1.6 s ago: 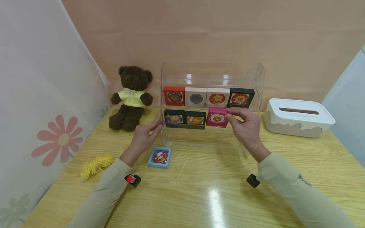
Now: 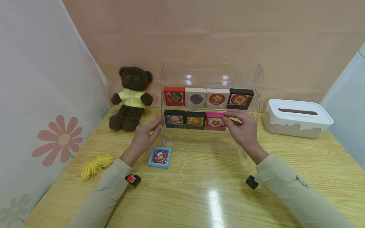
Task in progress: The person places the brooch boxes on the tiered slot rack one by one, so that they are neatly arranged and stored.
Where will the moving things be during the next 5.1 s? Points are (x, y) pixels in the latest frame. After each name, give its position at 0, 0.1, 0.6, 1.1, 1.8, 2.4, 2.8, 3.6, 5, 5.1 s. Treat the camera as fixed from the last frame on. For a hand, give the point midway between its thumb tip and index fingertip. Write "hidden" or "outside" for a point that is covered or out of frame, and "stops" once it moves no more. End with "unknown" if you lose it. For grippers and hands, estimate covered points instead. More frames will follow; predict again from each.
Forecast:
light blue brooch box: (160, 158) (160, 158) (160, 158) (160, 158) (160, 158) (160, 157) (160, 157) (159, 161) (196, 153) (201, 150)
right hand: (229, 116) (229, 116) (230, 116) (201, 134) (172, 157) (168, 160) (168, 159) (168, 162) (207, 148) (212, 146)

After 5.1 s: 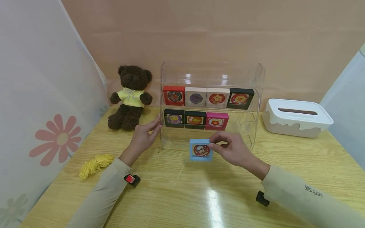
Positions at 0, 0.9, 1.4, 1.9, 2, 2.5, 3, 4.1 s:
light blue brooch box: (201, 150) (239, 121) (247, 110) (243, 108) (242, 111) (241, 116) (239, 119) (237, 123)
right hand: (212, 146) (257, 117) (266, 106) (262, 107) (261, 109) (256, 113) (253, 116) (254, 120)

